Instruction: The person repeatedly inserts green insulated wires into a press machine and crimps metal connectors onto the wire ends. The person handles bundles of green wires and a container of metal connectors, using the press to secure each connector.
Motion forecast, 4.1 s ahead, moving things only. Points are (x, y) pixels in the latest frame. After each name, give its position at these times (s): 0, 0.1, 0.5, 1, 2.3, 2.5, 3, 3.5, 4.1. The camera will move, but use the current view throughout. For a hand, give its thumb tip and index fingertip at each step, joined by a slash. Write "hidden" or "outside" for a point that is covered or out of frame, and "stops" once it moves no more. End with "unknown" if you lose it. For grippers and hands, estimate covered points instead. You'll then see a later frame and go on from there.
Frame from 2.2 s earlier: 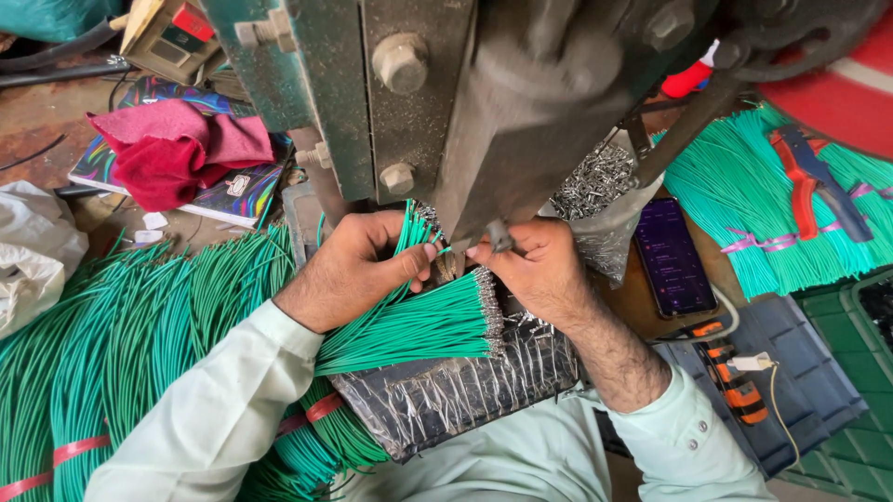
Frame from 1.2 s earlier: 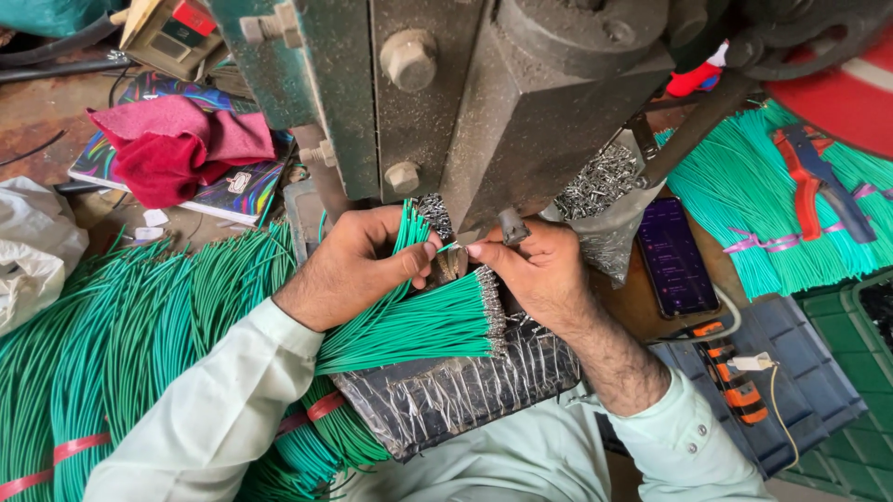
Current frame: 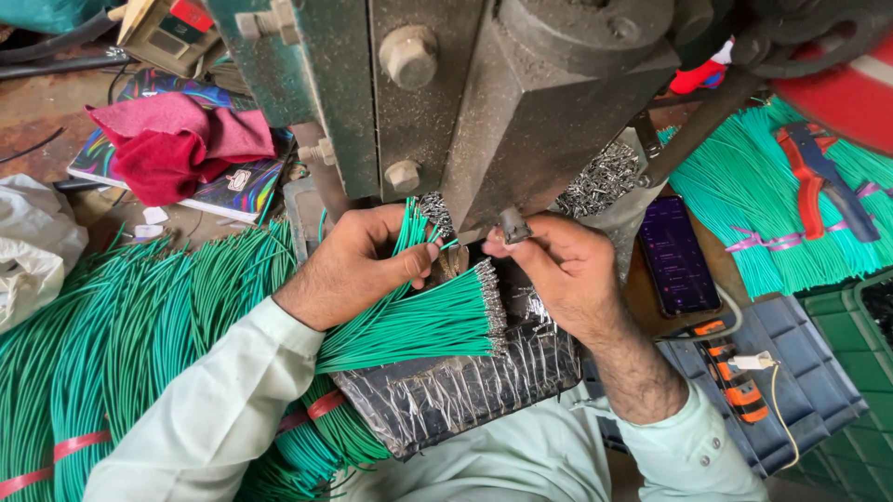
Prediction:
left hand: (433, 257)/(434, 261) (434, 256)/(435, 262) (428, 257)/(432, 258) (437, 272)/(434, 260) (433, 253)/(438, 251) (431, 251)/(437, 256) (433, 255)/(437, 255) (432, 253)/(438, 254) (444, 277)/(442, 257)
right hand: (514, 243)/(505, 235) (489, 247)/(488, 243) (478, 248)/(480, 246) (526, 275)/(523, 261) (481, 252)/(479, 248) (519, 276)/(507, 265) (537, 248)/(528, 243) (478, 247)/(482, 251) (517, 266)/(509, 255)

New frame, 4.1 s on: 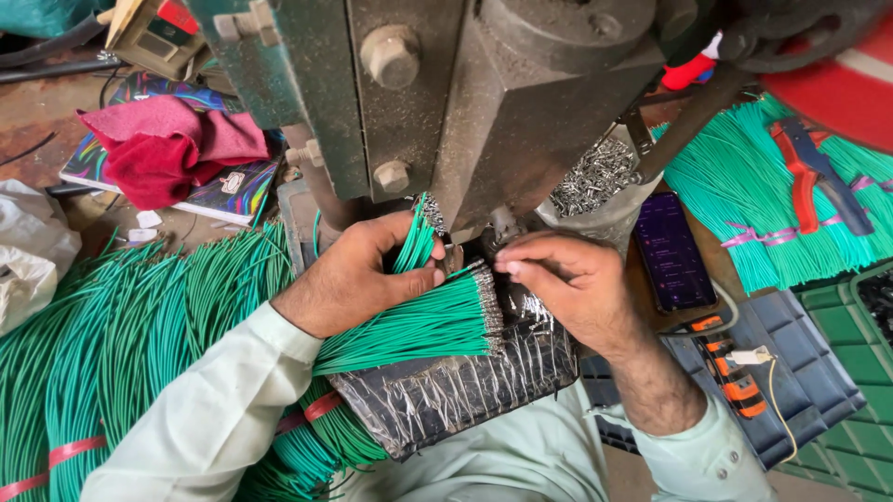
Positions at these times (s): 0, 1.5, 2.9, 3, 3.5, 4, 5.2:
left hand: (441, 279)/(439, 259) (437, 271)/(434, 258) (439, 281)/(435, 260) (440, 277)/(435, 261) (432, 256)/(433, 260) stops
right hand: (513, 268)/(506, 257) (525, 298)/(523, 283) (534, 277)/(528, 263) (542, 301)/(540, 281) (493, 253)/(488, 244) (476, 244)/(478, 247) (474, 249)/(477, 247)

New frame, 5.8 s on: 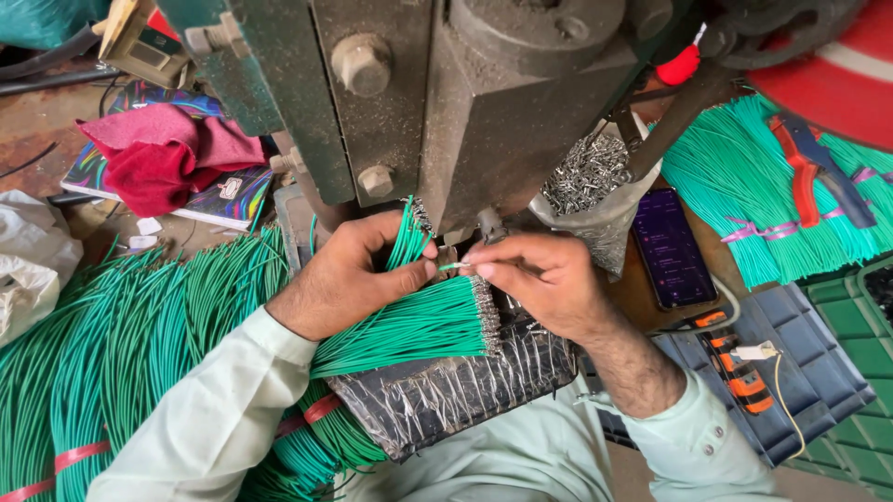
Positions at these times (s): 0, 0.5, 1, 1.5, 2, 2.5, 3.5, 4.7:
left hand: (432, 272)/(431, 260) (426, 261)/(422, 257) (427, 257)/(428, 261) (417, 255)/(431, 252) (429, 265)/(425, 259) (420, 264)/(429, 251) (426, 261)/(426, 260) (429, 264)/(427, 261)
right hand: (487, 272)/(476, 259) (520, 277)/(521, 269) (471, 248)/(477, 251) (504, 278)/(492, 271) (504, 250)/(499, 248) (467, 248)/(476, 251) (512, 257)/(505, 248) (514, 302)/(509, 296)

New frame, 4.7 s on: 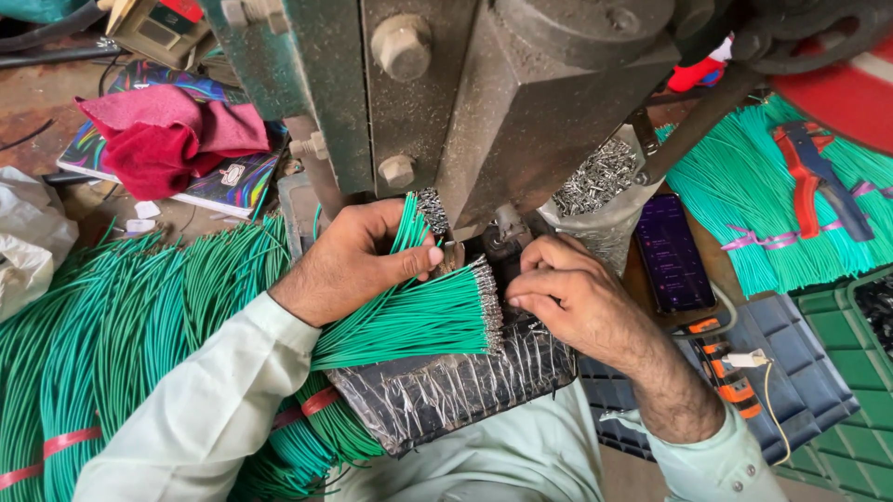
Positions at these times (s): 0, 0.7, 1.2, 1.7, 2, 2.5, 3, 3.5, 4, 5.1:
right hand: (518, 299)/(514, 293) (474, 247)/(478, 249) (529, 270)/(515, 259) (534, 279)/(541, 273) (516, 245)/(512, 240) (473, 244)/(479, 248) (527, 275)/(515, 263) (515, 248)/(510, 242) (474, 245)/(483, 247) (488, 248)/(485, 244)

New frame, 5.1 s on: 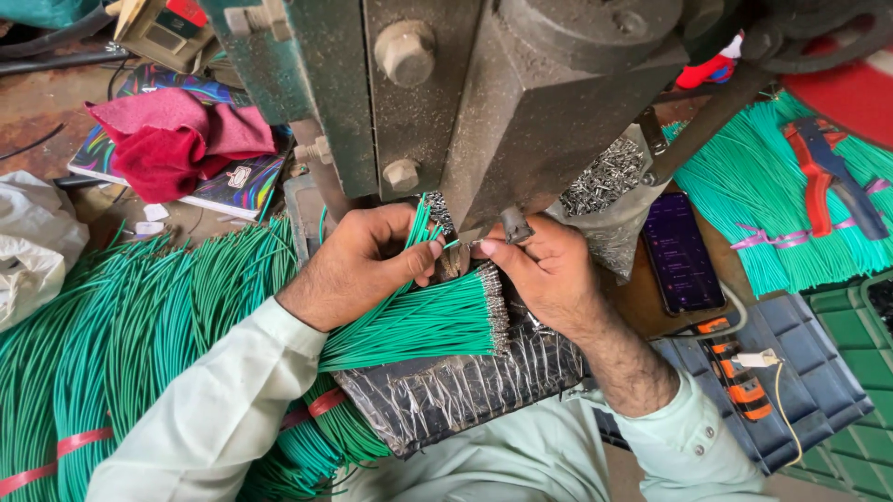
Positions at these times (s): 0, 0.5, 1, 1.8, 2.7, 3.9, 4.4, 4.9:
right hand: (492, 248)/(489, 244) (482, 238)/(479, 240) (530, 300)/(529, 287) (480, 246)/(485, 247) (510, 244)/(499, 238) (534, 279)/(531, 266) (512, 243)/(501, 239) (477, 246)/(483, 248)

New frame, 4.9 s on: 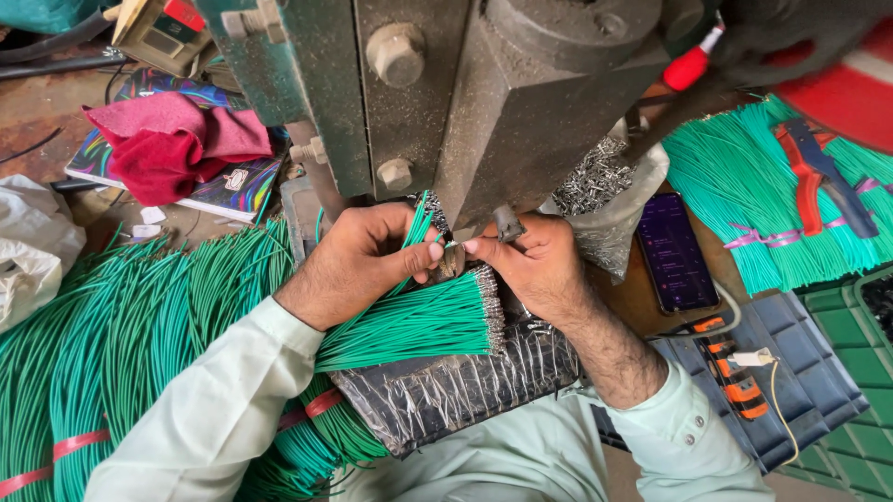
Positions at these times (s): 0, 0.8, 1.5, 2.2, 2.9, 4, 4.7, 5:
left hand: (437, 254)/(438, 254) (438, 255)/(435, 257) (436, 250)/(432, 258) (432, 252)/(430, 252) (434, 253)/(430, 264) (432, 250)/(431, 255) (431, 251)/(423, 262) (439, 279)/(437, 264)
right hand: (474, 247)/(480, 248) (525, 300)/(534, 295) (478, 246)/(482, 250) (541, 301)/(549, 291) (478, 246)/(484, 250) (519, 244)/(512, 243) (476, 246)/(485, 251) (528, 275)/(517, 264)

